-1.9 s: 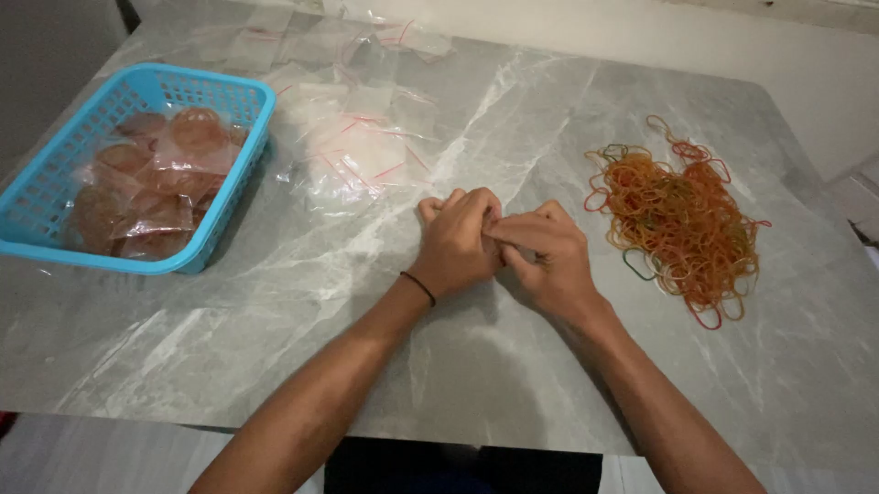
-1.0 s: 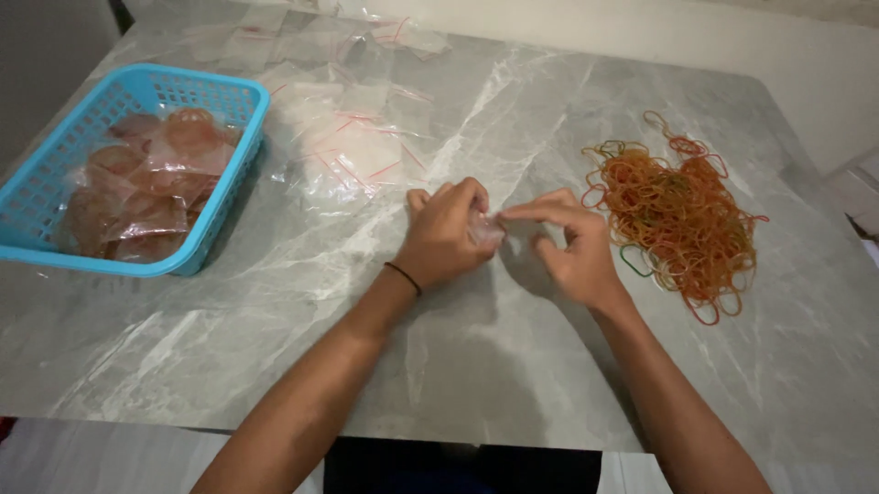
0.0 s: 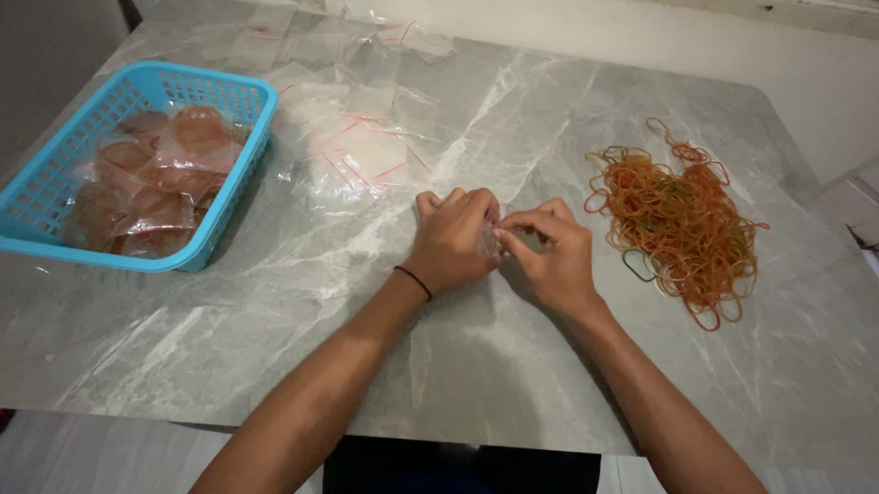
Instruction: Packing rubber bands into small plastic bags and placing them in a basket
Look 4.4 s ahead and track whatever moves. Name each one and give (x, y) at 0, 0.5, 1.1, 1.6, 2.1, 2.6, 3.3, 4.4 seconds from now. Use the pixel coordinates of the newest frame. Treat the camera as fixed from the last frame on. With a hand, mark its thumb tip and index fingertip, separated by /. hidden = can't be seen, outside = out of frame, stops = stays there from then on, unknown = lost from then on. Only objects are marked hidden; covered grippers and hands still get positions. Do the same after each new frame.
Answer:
small clear zip bag: (490, 239) (499, 230) (498, 236) (515, 241) (506, 246) (509, 250) (514, 249) (508, 240)
left hand: (502, 255)/(490, 222) (506, 254)/(497, 225) (517, 256)/(506, 192) (509, 234)/(499, 222) (505, 221)/(509, 223) (508, 222)/(515, 220) (510, 222)/(512, 220) (497, 214)/(492, 209)
right hand: (494, 235)/(502, 223) (480, 276)/(485, 283) (508, 245)/(509, 238) (529, 224)/(533, 200) (520, 227)/(526, 198) (518, 226)/(528, 193) (521, 225)/(530, 196) (536, 216)/(550, 186)

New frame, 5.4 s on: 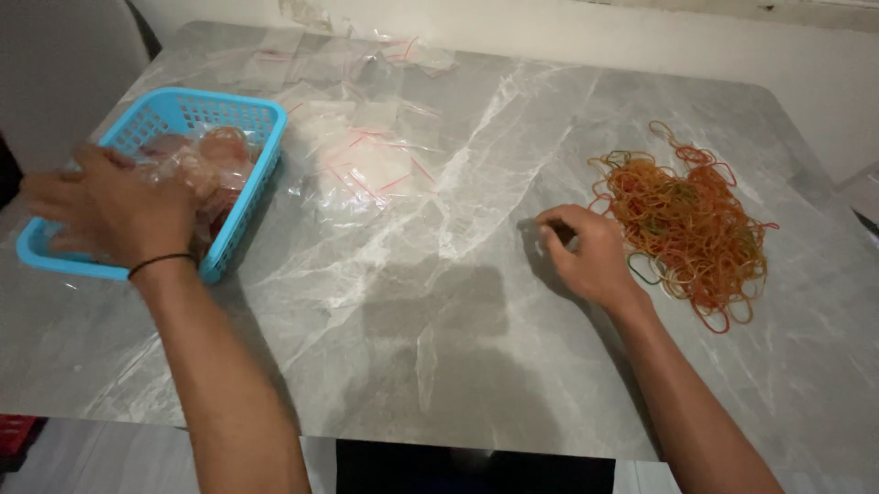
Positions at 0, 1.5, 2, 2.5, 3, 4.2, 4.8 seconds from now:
small clear zip bag: hidden (502, 236) (504, 243) (509, 244) (508, 248) (463, 232) (461, 232)
left hand: (152, 183)/(122, 174) (500, 241)/(502, 232) (500, 234)/(502, 239) (503, 236)/(504, 244) (512, 259)/(518, 208) (467, 242)/(463, 220) (465, 241)/(462, 223)
right hand: (545, 229)/(536, 225) (507, 239)/(505, 226) (519, 232)/(511, 226) (524, 234)/(512, 229) (497, 248)/(500, 236) (675, 204)/(688, 197) (682, 183)/(685, 174)

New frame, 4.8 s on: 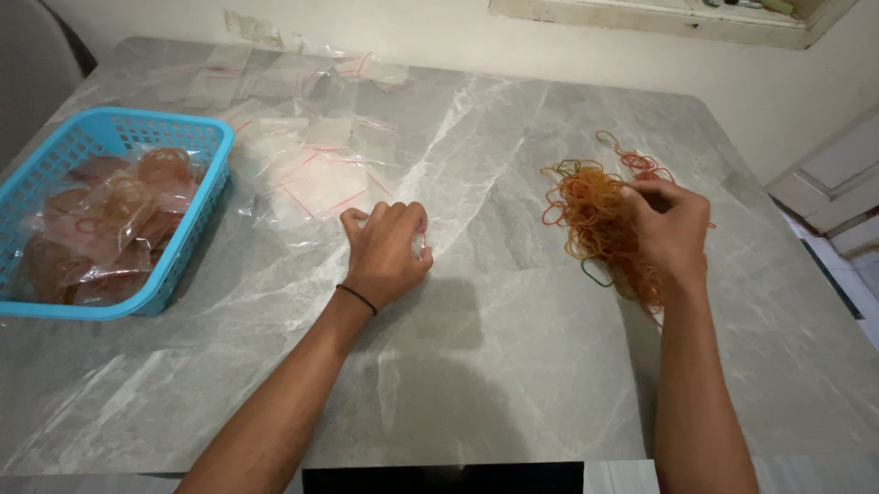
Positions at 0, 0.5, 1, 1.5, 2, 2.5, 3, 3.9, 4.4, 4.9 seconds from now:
small bunch of yellow rubber bands: (618, 196) (457, 272) (461, 270) (457, 263) (437, 259) stops
dark red rubber band: hidden hidden hidden hidden hidden hidden hidden (501, 244) (448, 280) (443, 302)
left hand: (423, 253)/(420, 235) (436, 250)/(426, 232) (446, 262)/(436, 244) (449, 267)/(441, 250) (425, 256)/(421, 235) (420, 248)/(413, 232) (417, 249)/(410, 232) (434, 241)/(424, 228) (454, 263)/(440, 245) (447, 245)/(433, 231)
right hand: (624, 189)/(627, 180) (473, 263)/(469, 259) (476, 260)/(471, 251) (483, 250)/(476, 244) (488, 251)/(479, 241) (465, 262)/(458, 255) (597, 214)/(604, 207) (529, 224)/(528, 222) (475, 259)/(471, 255) (476, 264)/(475, 252)

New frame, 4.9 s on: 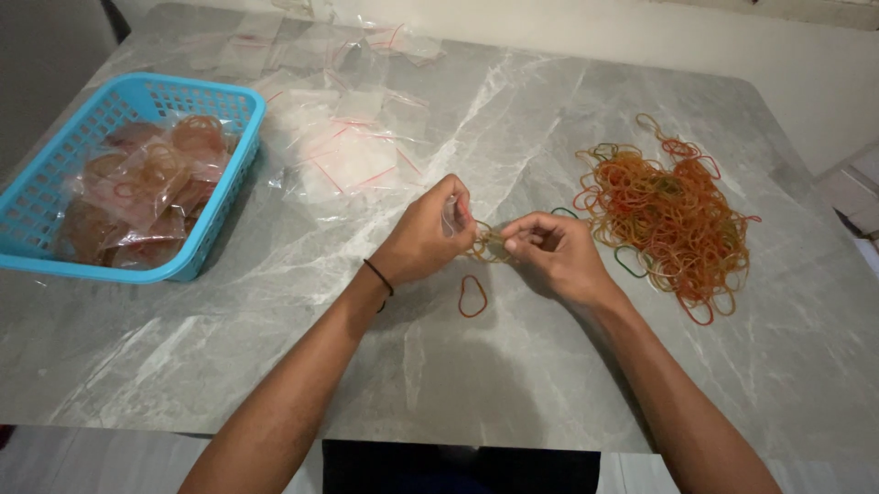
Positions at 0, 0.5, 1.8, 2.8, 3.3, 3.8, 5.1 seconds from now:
green rubber band: (564, 214) (564, 214) (564, 214) (539, 220) (484, 256) stops
red rubber band: (584, 200) (584, 200) (584, 200) hidden hidden (522, 214) (494, 232)
left hand: (477, 226)/(464, 211) (476, 216)/(462, 204) (479, 220)/(460, 200) (466, 231)/(458, 213) (459, 231)/(453, 212) stops
right hand: (505, 247)/(505, 235) (507, 239)/(506, 229) (494, 246)/(494, 248) (560, 243)/(526, 225) (582, 236)/(570, 208) (548, 260)/(516, 227) (566, 247)/(521, 228)

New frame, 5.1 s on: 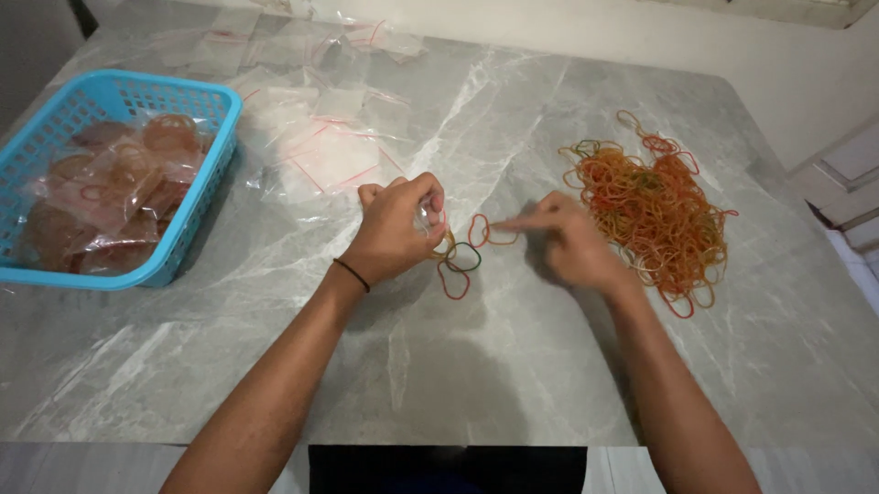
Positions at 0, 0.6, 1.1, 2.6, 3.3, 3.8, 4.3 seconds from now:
small clear zip bag: (427, 217) (429, 216) (429, 217) (431, 217) (449, 230) (466, 235) (423, 203)
orange rubber band: (501, 233) (502, 233) (502, 233) (502, 233) (516, 206) (474, 226) hidden
reddish-orange rubber band: hidden hidden (564, 207) (475, 233) stops
left hand: (443, 234)/(438, 213) (445, 235)/(439, 215) (446, 229)/(440, 212) (445, 235)/(437, 210) (463, 242)/(449, 219) (474, 236)/(461, 226) (468, 217)/(436, 192)
right hand: (550, 244)/(505, 225) (574, 219)/(574, 211) (571, 213)/(574, 204) (514, 238)/(505, 221) (541, 204)/(535, 200) (488, 228)/(484, 219) (482, 245)/(479, 236)

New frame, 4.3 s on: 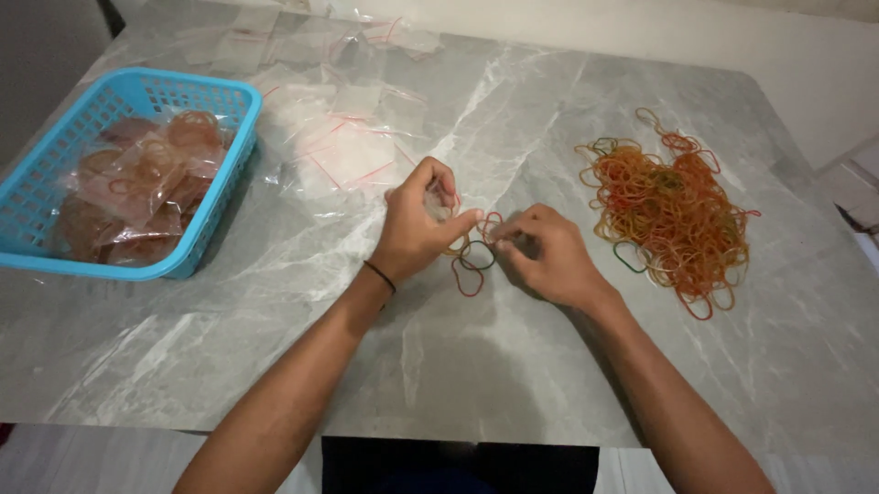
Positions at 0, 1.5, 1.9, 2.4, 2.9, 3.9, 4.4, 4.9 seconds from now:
small clear zip bag: (439, 200) (472, 230) (440, 198) (452, 214) (466, 233) (445, 206) (469, 233) (464, 212)
green rubber band: (477, 255) (477, 255) (477, 255) (477, 255) (477, 255) (475, 262) (492, 228) (474, 209)
left hand: (483, 215)/(452, 190) (491, 238)/(477, 222) (486, 211)/(454, 191) (480, 233)/(459, 204) (475, 228)/(465, 216) (480, 228)/(456, 199) (472, 234)/(472, 216) (490, 233)/(472, 202)
right hand: (497, 244)/(494, 235) (494, 233)/(495, 230) (534, 208)/(520, 192) (504, 235)/(508, 230) (505, 222)/(513, 227) (485, 262)/(487, 254) (505, 232)/(510, 229) (536, 212)/(514, 187)

